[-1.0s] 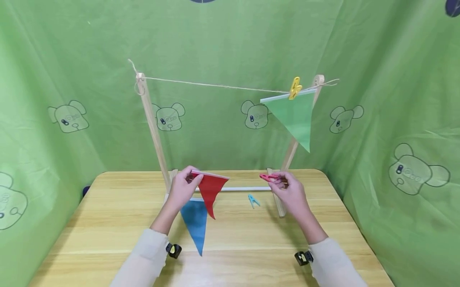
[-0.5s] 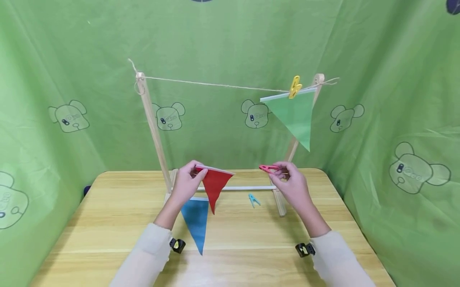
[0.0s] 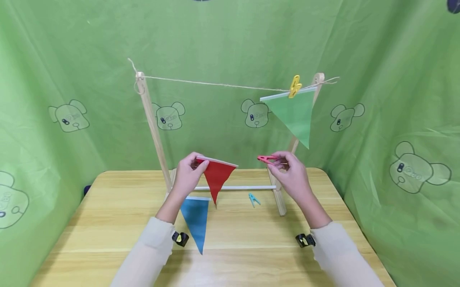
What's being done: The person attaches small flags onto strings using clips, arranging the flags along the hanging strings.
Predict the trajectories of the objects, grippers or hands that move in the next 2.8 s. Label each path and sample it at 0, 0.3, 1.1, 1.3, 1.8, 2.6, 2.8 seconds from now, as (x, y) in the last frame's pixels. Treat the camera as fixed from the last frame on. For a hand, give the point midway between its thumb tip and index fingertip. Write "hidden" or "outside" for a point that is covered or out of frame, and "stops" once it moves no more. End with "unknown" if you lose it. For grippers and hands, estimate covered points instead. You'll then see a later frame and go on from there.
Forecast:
red triangular flag: (217, 176) (218, 170) (223, 158) (224, 155) (227, 151) (232, 139) hidden
red clothespin: (267, 159) (266, 153) (264, 139) (265, 134) (265, 123) (263, 100) hidden
left hand: (219, 161) (220, 156) (223, 144) (223, 141) (225, 134) (228, 121) unknown
right hand: (281, 161) (281, 155) (279, 140) (279, 135) (280, 124) (279, 100) unknown

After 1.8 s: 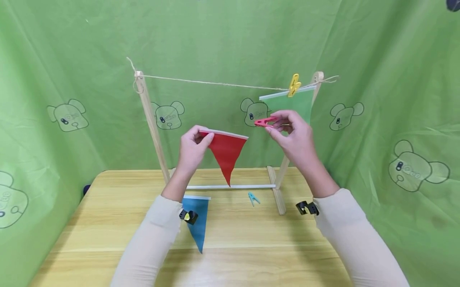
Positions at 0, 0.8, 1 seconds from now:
red triangular flag: (226, 150) (231, 138) hidden
red clothespin: (264, 122) (262, 99) hidden
left hand: (224, 133) (227, 120) unknown
right hand: (280, 123) (278, 99) unknown

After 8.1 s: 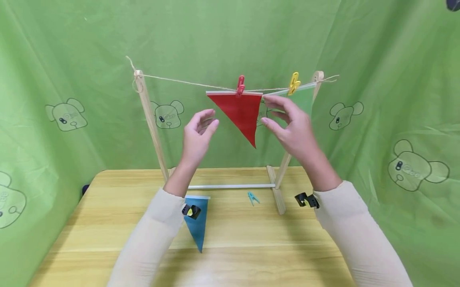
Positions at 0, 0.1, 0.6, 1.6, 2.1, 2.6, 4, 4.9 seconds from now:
left hand: (228, 116) (227, 118) (226, 132) (221, 160) (214, 172) (210, 184) (201, 194) (197, 197)
right hand: (274, 109) (276, 113) (282, 138) (273, 169) (268, 184) (266, 192) (264, 202) (263, 202)

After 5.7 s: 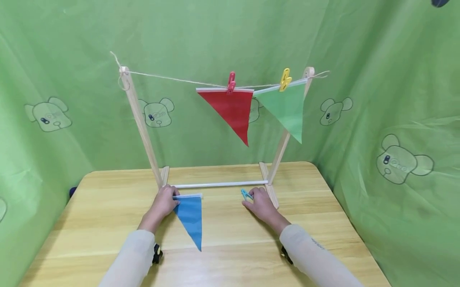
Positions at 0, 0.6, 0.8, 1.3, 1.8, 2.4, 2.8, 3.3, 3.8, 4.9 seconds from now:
blue triangular flag: (191, 214) (192, 215) (193, 215) (193, 215) (196, 211) (195, 212) (195, 210) (196, 207) (195, 201) (193, 189)
light blue clothespin: (246, 195) (246, 194) (246, 194) (246, 195) (248, 195) (249, 195) (251, 193) (252, 191) (250, 186) (249, 170)
left hand: (191, 198) (192, 200) (193, 200) (193, 198) (193, 196) (196, 195) (196, 194) (196, 191) (195, 186) (192, 177)
right hand: (257, 198) (258, 198) (258, 198) (259, 198) (260, 198) (261, 196) (263, 193) (263, 191) (264, 187) (263, 170)

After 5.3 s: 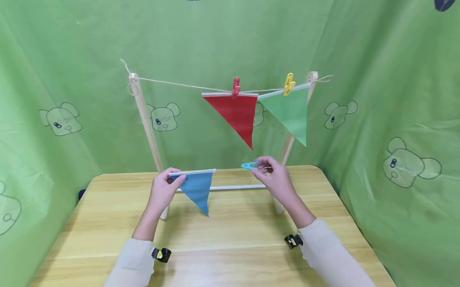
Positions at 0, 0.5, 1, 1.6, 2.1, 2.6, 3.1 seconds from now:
blue triangular flag: (198, 187) (198, 179) (195, 172) (194, 166) (191, 159) (191, 153) (187, 145)
light blue clothespin: (250, 165) (247, 152) (246, 144) (246, 132) (239, 124) (238, 116) (228, 106)
left hand: (196, 175) (194, 167) (189, 161) (188, 154) (183, 148) (184, 140) (178, 132)
right hand: (265, 166) (263, 152) (261, 145) (261, 132) (254, 124) (253, 116) (243, 106)

